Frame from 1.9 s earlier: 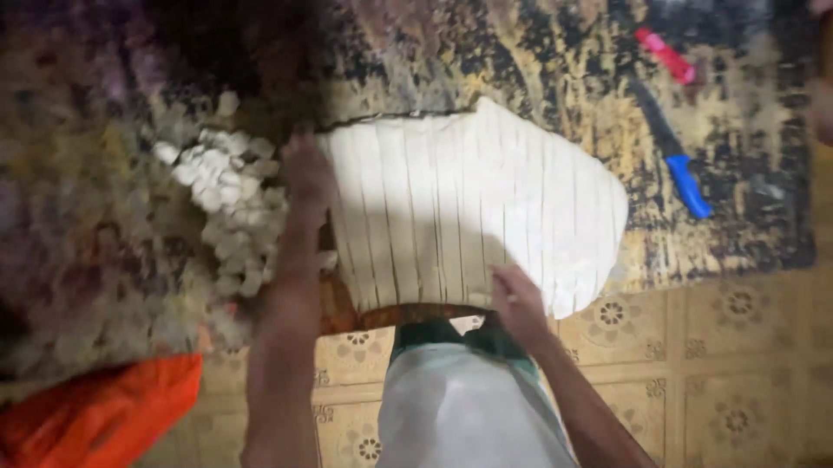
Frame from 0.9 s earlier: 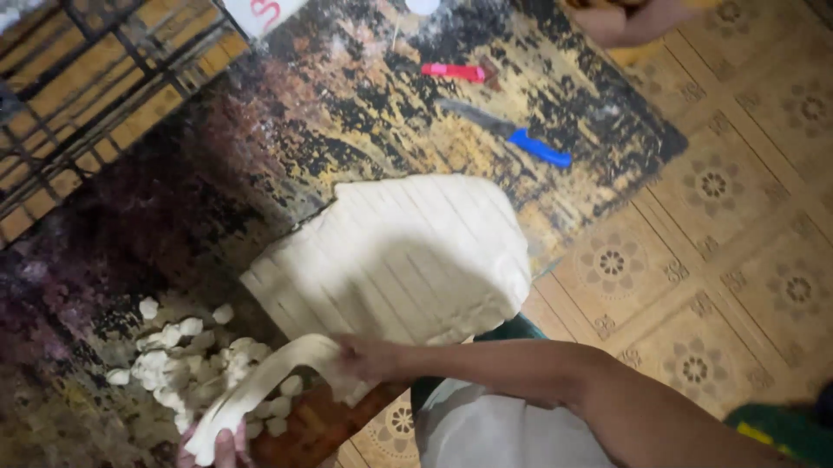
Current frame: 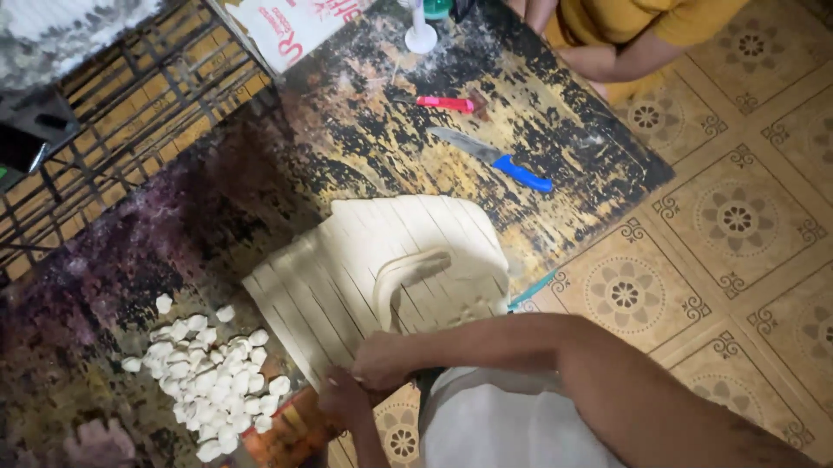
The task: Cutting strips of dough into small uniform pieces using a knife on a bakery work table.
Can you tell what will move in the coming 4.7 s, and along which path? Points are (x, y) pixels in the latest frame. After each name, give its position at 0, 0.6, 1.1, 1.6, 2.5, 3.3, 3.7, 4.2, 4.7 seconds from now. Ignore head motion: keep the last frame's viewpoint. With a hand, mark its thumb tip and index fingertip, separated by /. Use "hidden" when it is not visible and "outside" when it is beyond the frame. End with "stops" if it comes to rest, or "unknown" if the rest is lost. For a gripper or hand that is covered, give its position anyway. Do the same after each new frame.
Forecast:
long dough strip: (387, 283) (399, 284) (398, 284) (395, 281) (421, 289) (419, 293) (412, 306) (407, 299) (401, 311)
left hand: (327, 363)/(337, 379) (345, 364)/(346, 374) (327, 368)/(297, 360) (293, 375)/(290, 372) (324, 375)/(308, 367) (356, 363)/(350, 350) (296, 380)/(300, 359) (349, 357)/(350, 362) (332, 355)/(331, 340)
right hand: (365, 381)/(381, 375) (382, 385)/(371, 372) (343, 365)/(335, 353) (353, 389)/(366, 380) (336, 367)/(345, 364) (341, 351)/(350, 359) (354, 391)/(369, 383) (372, 376)/(366, 357) (350, 363)/(328, 358)

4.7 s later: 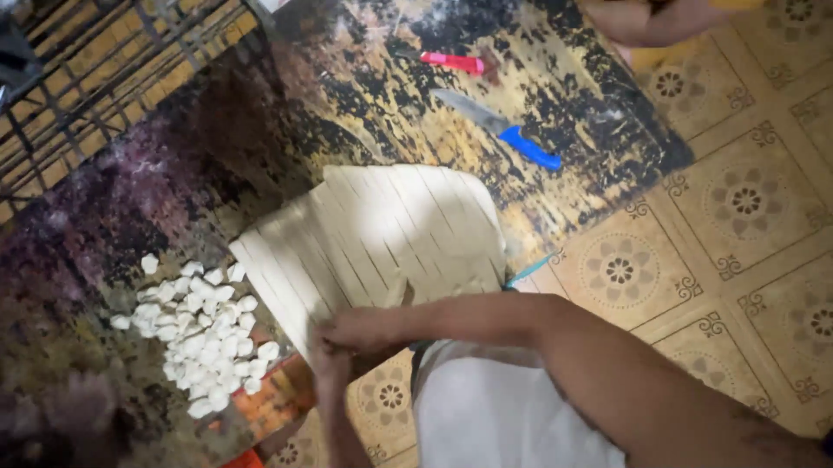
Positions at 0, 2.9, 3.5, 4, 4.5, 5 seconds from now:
long dough strip: (394, 296) (336, 317) (357, 338) hidden hidden hidden
long dough strip: (275, 307) (275, 307) (275, 307) (275, 307) (272, 306) (262, 365)
left hand: (321, 336)/(321, 321) (315, 336)/(287, 339) (344, 337)/(355, 342) (284, 334)/(273, 325) (230, 259)/(231, 249) (227, 415)/(222, 407)
right hand: (339, 348)/(317, 342) (351, 341)/(324, 317) (370, 357)/(374, 347) (357, 325)/(367, 326) (266, 362)/(275, 363) (268, 319)/(270, 314)

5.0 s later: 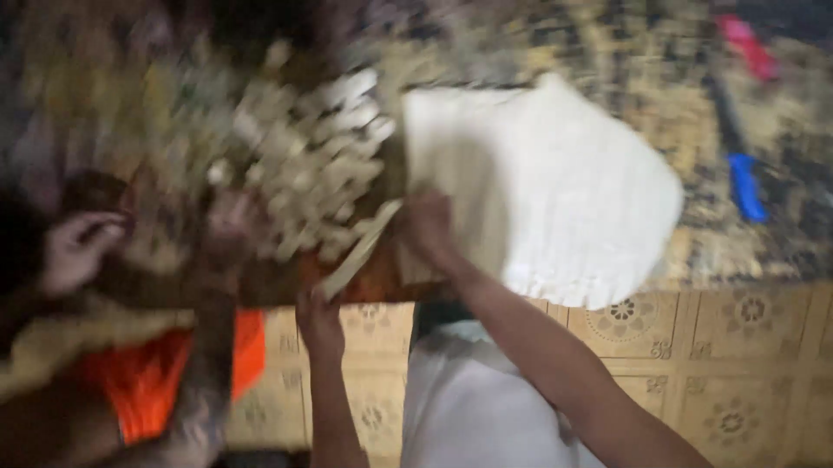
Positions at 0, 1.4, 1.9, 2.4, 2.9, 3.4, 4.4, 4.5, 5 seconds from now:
long dough strip: (361, 250) (542, 226) (524, 208) (531, 224) (554, 231) (554, 237) (543, 237) (542, 247) (570, 258)
left hand: (323, 288)/(310, 274) (450, 261)/(411, 249) (444, 265)/(435, 263) (466, 280)/(464, 283) (474, 264)/(440, 255) (441, 265)/(434, 275) (464, 276)/(465, 277) (478, 271)/(476, 270) (467, 275)/(425, 261)
right hand: (400, 209)/(402, 205) (492, 304)/(477, 284) (484, 310)/(489, 290) (486, 314)/(472, 279) (493, 284)/(487, 261) (506, 319)/(523, 318) (510, 300)/(499, 273) (512, 295)/(497, 278) (507, 295)/(496, 260)

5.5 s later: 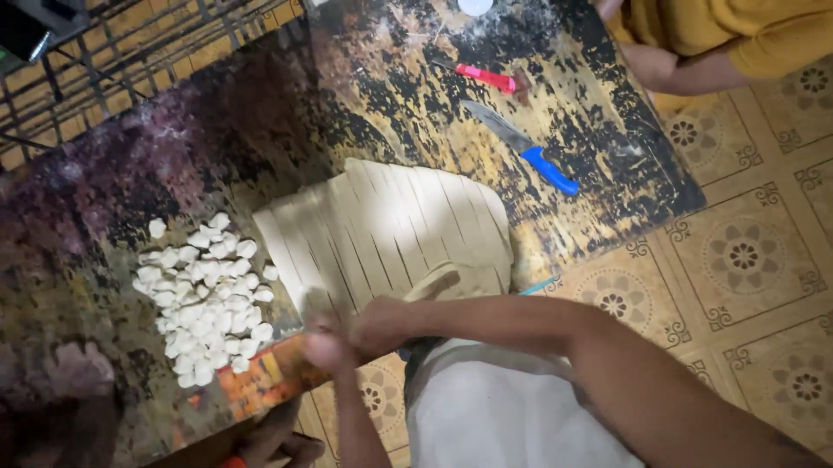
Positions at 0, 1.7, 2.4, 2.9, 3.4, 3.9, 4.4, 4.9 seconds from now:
long dough strip: (424, 287) (335, 326) (348, 354) (363, 316) hidden hidden hidden hidden
long dough strip: (285, 273) (285, 273) (285, 273) (285, 273) (285, 273) (285, 273) (296, 276) (257, 312)
left hand: (313, 306)/(318, 317) (290, 305)/(281, 318) (302, 313)/(294, 309) (356, 319)/(373, 332) (296, 315)/(278, 317) (296, 283)/(303, 286) (248, 224)/(247, 211) (179, 333)/(169, 302)
right hand: (353, 349)/(368, 340) (346, 331)/(355, 330) (347, 365)/(361, 348) (380, 345)/(372, 327) (350, 319)/(348, 293) (382, 313)/(373, 301) (306, 329)/(311, 321) (278, 306)/(291, 281)

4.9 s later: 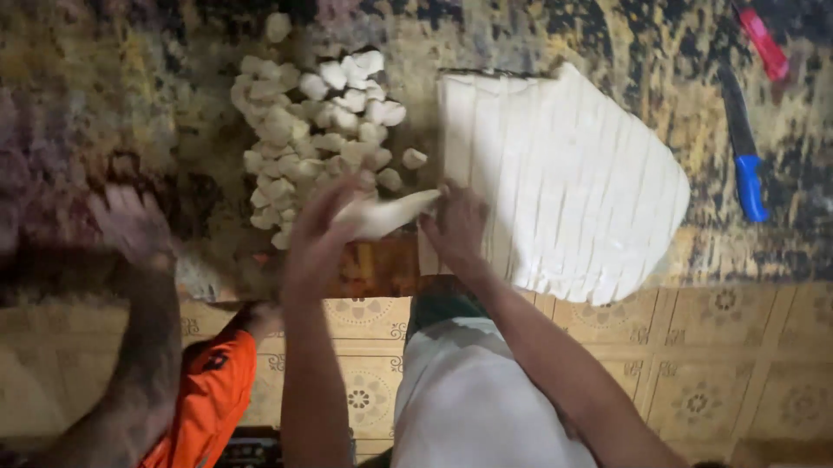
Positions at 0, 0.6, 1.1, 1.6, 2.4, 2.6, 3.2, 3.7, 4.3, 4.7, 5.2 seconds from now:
long dough strip: (388, 213) (438, 267) (591, 204) (580, 215) (581, 226) (567, 203) (572, 212) (590, 228) (595, 224) (571, 232) (577, 245)
left hand: (353, 226)/(351, 181) (410, 283)/(397, 277) (536, 272)/(522, 284) (484, 257)/(445, 241) (497, 269)/(454, 257) (496, 279)/(494, 277) (494, 269)/(473, 268) (473, 256)/(450, 251) (468, 251)/(457, 263) (509, 275)/(498, 267) (505, 277)/(493, 258)
right hand: (422, 218)/(441, 193) (548, 276)/(527, 259) (572, 319)/(572, 303) (527, 299)/(518, 270) (528, 301)/(506, 277) (528, 307)/(523, 284) (537, 288)/(522, 267) (539, 327)/(526, 308) (538, 321)/(542, 313) (542, 300)/(534, 286) (521, 287)/(507, 262)

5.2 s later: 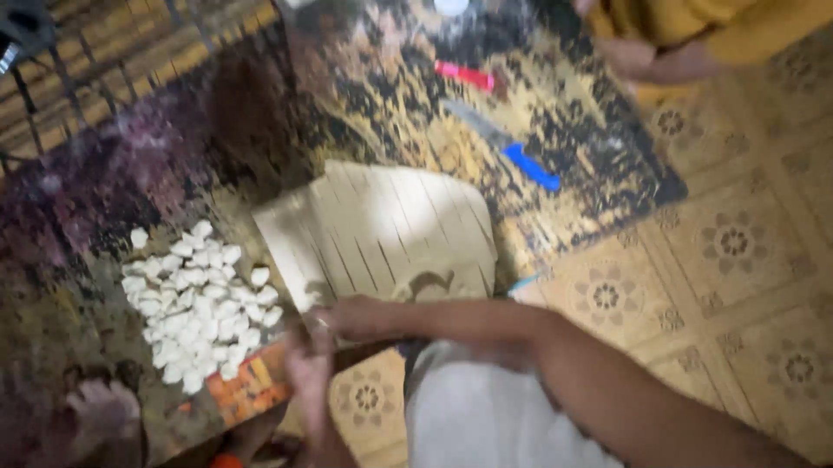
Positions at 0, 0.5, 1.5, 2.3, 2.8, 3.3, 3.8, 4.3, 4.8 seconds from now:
long dough strip: (411, 276) (402, 276) (410, 289) (406, 274) (403, 279) (350, 299) (348, 315) (368, 289) (342, 353)
left hand: (313, 336)/(302, 325) (281, 328)/(283, 331) (358, 334)/(355, 322) (294, 308)/(287, 316) (344, 309)/(350, 310) (290, 305)/(264, 309) (334, 317)/(350, 342) (329, 321)/(313, 306) (310, 320)/(300, 322)
right hand: (334, 338)/(319, 321) (338, 360)/(352, 354) (350, 346)/(328, 329) (345, 338)/(358, 331) (360, 336)/(356, 312) (335, 313)/(329, 304) (364, 347)/(358, 338) (352, 325)/(326, 298) (342, 354)/(355, 347)

